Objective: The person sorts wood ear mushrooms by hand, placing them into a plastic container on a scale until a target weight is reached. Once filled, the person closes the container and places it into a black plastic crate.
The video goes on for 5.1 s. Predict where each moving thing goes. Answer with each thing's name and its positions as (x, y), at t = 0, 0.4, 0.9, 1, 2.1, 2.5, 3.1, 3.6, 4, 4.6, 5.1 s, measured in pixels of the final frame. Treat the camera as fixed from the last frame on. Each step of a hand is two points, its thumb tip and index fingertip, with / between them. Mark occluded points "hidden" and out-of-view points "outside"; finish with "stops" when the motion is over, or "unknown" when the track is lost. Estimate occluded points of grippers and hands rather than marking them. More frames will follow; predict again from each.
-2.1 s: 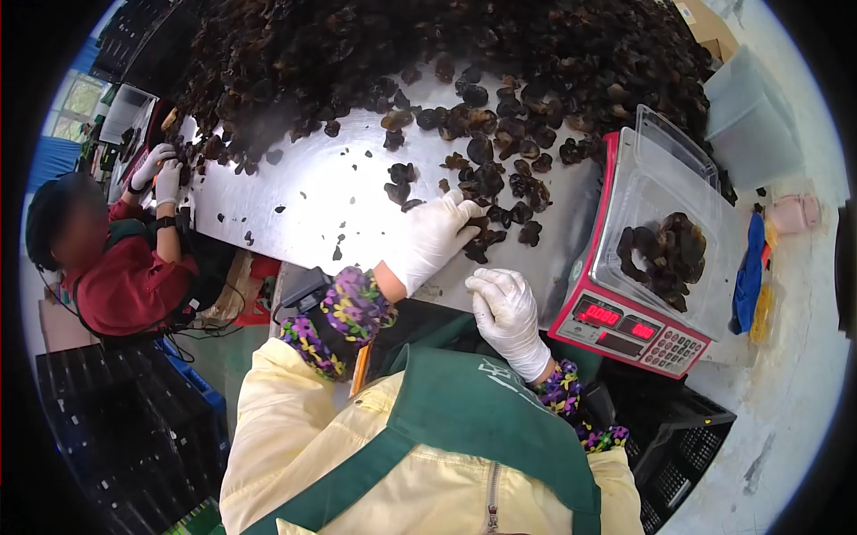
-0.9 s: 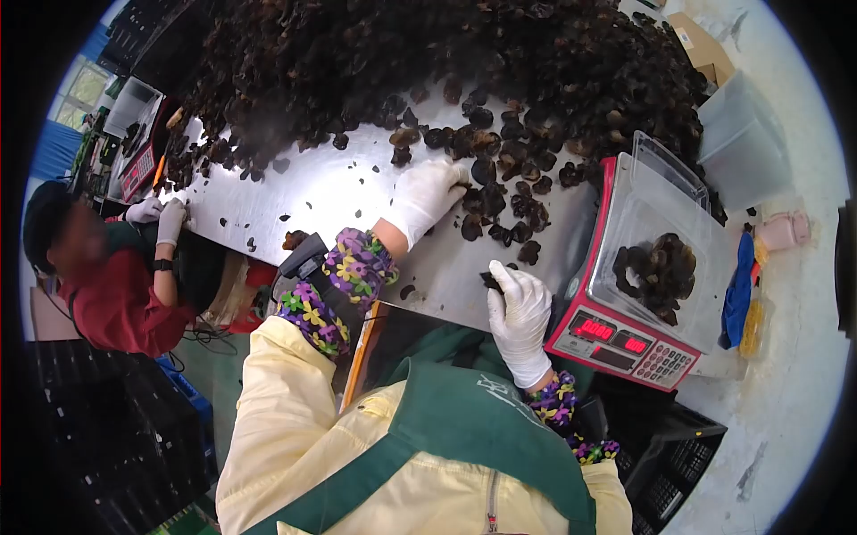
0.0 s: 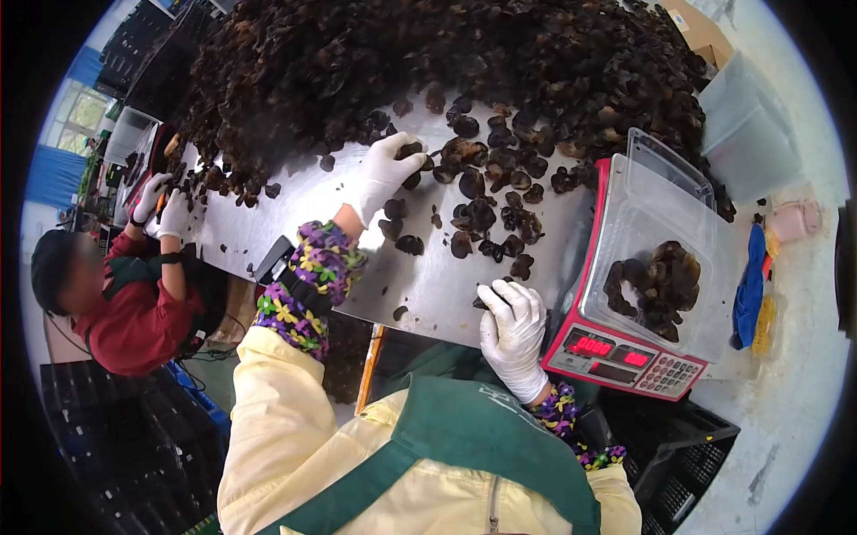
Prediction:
handful of wood ear mushrooms: (410, 152) (410, 180) (676, 278) hidden hidden hidden hidden hidden hidden hidden hidden
handful of wood ear mushrooms: hidden hidden hidden hidden (470, 123) (477, 118) (508, 126) (494, 109) (517, 131) (571, 176) (661, 215)
left hand: (423, 155)/(423, 147) (409, 150)/(421, 151) (676, 304)/(696, 275) (655, 275)/(666, 248) (472, 126)/(473, 115) (495, 127)/(496, 116) (518, 132)/(520, 124) (508, 125)/(511, 121) (517, 160)/(517, 149) (567, 186)/(564, 170) (672, 226)/(671, 219)
right hand: (488, 315)/(484, 289) (490, 313)/(487, 290) (479, 326)/(492, 294) (491, 317)/(494, 293) (490, 316)/(484, 295) (487, 319)/(480, 297) (485, 322)/(481, 299) (488, 321)/(480, 301) (489, 321)/(483, 301) (485, 322)/(483, 301) (482, 366)/(475, 352)

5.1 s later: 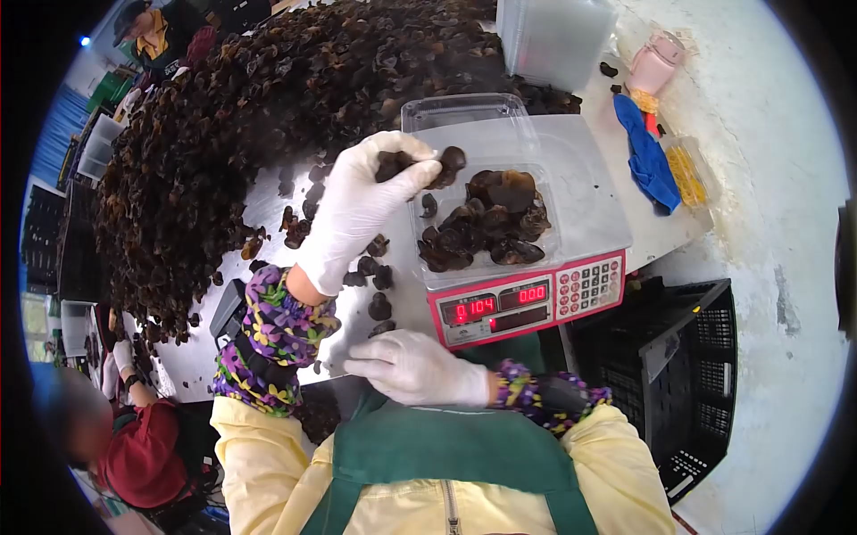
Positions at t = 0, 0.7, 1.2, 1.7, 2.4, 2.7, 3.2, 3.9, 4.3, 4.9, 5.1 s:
handful of wood ear mushrooms: (416, 166) (448, 207) hidden hidden hidden hidden hidden hidden hidden hidden hidden
handful of wood ear mushrooms: hidden hidden hidden (318, 229) (289, 255) (313, 229) (312, 220) (322, 272) (300, 269) (327, 245) (316, 204)
left hand: (433, 167)/(432, 161) (461, 216)/(460, 172) (333, 219)/(339, 202) (317, 234)/(314, 219) (299, 248)/(297, 239) (325, 227)/(323, 227) (323, 219)/(322, 217) (330, 275)/(321, 268) (321, 272)/(319, 271) (347, 250)/(347, 242) (331, 203)/(329, 191)
right hand: (371, 376)/(350, 368) (548, 211)/(553, 199) (545, 214)/(540, 193) (384, 365)/(371, 358) (379, 343)/(361, 337) (386, 346)/(367, 337) stops

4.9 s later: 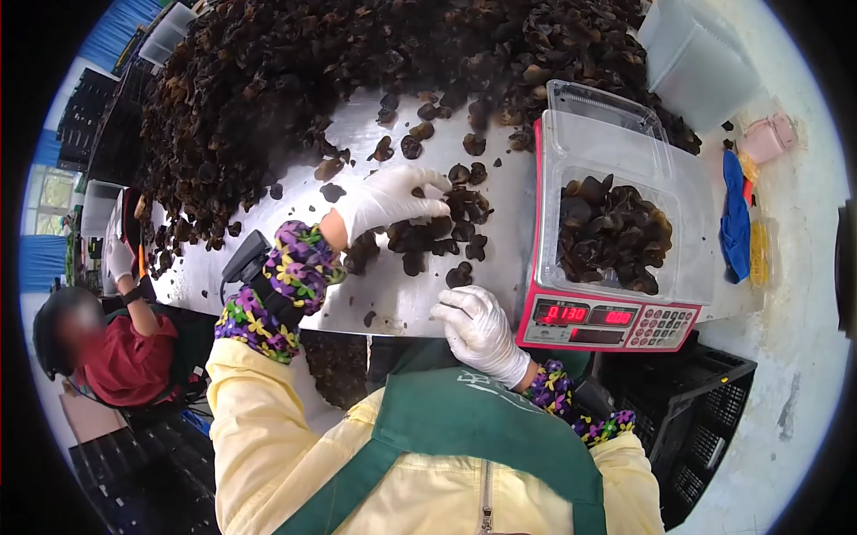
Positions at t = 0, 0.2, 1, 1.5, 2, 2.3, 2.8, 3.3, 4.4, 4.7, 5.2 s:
handful of wood ear mushrooms: (420, 193) (421, 145) (469, 119) (448, 132) (420, 155) (416, 173) (633, 236) hidden hidden hidden hidden
left hand: (442, 206)/(443, 197) (439, 150)/(439, 135) (481, 128)/(476, 110) (456, 127)/(457, 119) (422, 136)/(434, 139) (412, 149)/(431, 148) (631, 280)/(655, 229) (305, 269)/(304, 258) (460, 318)/(464, 296) (408, 292)/(399, 265) (399, 256)/(396, 221)
right hand: (448, 326)/(438, 311) (447, 325)/(435, 311) (449, 324)/(438, 311) (448, 326)/(437, 312) (447, 326)/(438, 313) (446, 331)/(437, 319) (461, 345)/(450, 335) (471, 345)/(461, 335) (456, 243)/(456, 254) (452, 271)/(461, 240) (460, 282)/(473, 240)

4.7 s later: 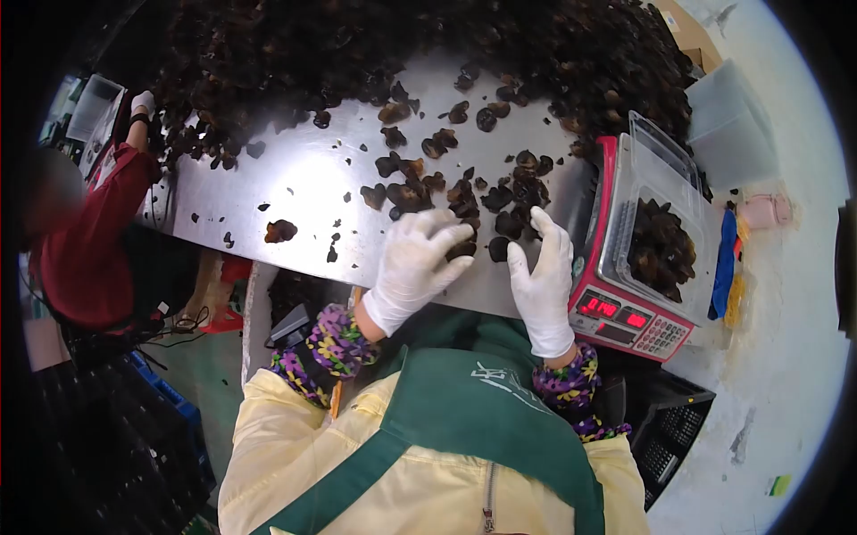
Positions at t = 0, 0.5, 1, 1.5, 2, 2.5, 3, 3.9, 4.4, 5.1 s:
handful of wood ear mushrooms: hidden hidden hidden hidden hidden hidden (345, 97) (340, 133) (354, 119) (407, 116)
left hand: (461, 259)/(464, 227) (465, 218)/(473, 181) (472, 173)/(485, 148) (394, 101)/(405, 91) (325, 93)/(342, 107) (418, 129)/(422, 116) (352, 90)/(354, 87) (321, 118)/(336, 120) (345, 93)/(368, 85) (415, 122)/(406, 109)

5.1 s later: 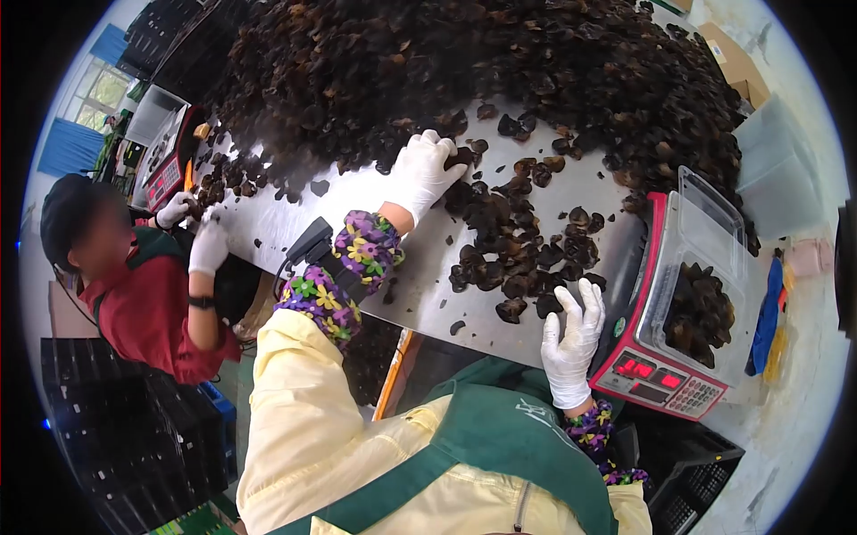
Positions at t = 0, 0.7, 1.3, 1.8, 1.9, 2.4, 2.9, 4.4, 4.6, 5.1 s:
handful of wood ear mushrooms: (453, 160) (472, 157) (471, 183) (486, 225) (496, 237) hidden hidden hidden hidden hidden
handful of wood ear mushrooms: hidden hidden hidden hidden hidden hidden hidden (455, 198) (429, 198) (694, 281)
left hand: (460, 167)/(451, 153) (499, 164)/(492, 163) (475, 168)/(481, 161) (497, 221)/(503, 198) (518, 247)/(525, 226) (384, 222)/(377, 247) (400, 241)/(389, 234) (453, 197)/(460, 180) (436, 199)/(442, 193) (704, 291)/(721, 281)
right hand: (553, 317)/(560, 291) (553, 318)/(559, 291) (550, 319)/(556, 293) (542, 298)/(561, 262) (539, 271)/(548, 244) (560, 274)/(570, 273) (547, 311)/(555, 279) (545, 328)/(539, 312) (540, 329)/(539, 316) (617, 401)/(632, 396)

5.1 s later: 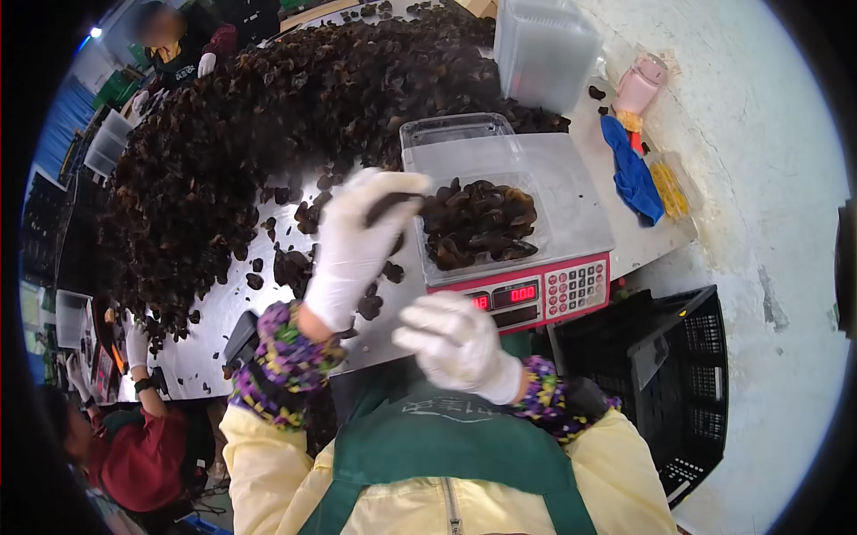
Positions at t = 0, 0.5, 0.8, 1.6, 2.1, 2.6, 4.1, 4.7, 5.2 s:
clear plastic clamshell container: (470, 197) (470, 197) (470, 197) (470, 197) (470, 197) (470, 197) (470, 197) (467, 217) (468, 220)
handful of wood ear mushrooms: (388, 207) (460, 209) hidden hidden hidden hidden hidden hidden hidden
large wood ear mushroom: hidden hidden (461, 238) (465, 221) (342, 224) (341, 240) hidden hidden hidden
left hand: (414, 205)/(420, 184) (474, 219)/(485, 178) (377, 216)/(379, 205) (466, 214)/(477, 195) (307, 199)/(339, 192) (366, 228)/(369, 207) (317, 302)/(329, 272) (413, 240)/(392, 224) (415, 261)/(411, 249)
right hand: (416, 346)/(401, 334) (578, 264)/(575, 250) (554, 246)/(552, 225) (546, 255)/(549, 228) (526, 223)/(522, 196) (502, 195)/(506, 188) (572, 170)/(563, 160) (548, 132)/(520, 140) (534, 243)/(536, 230)

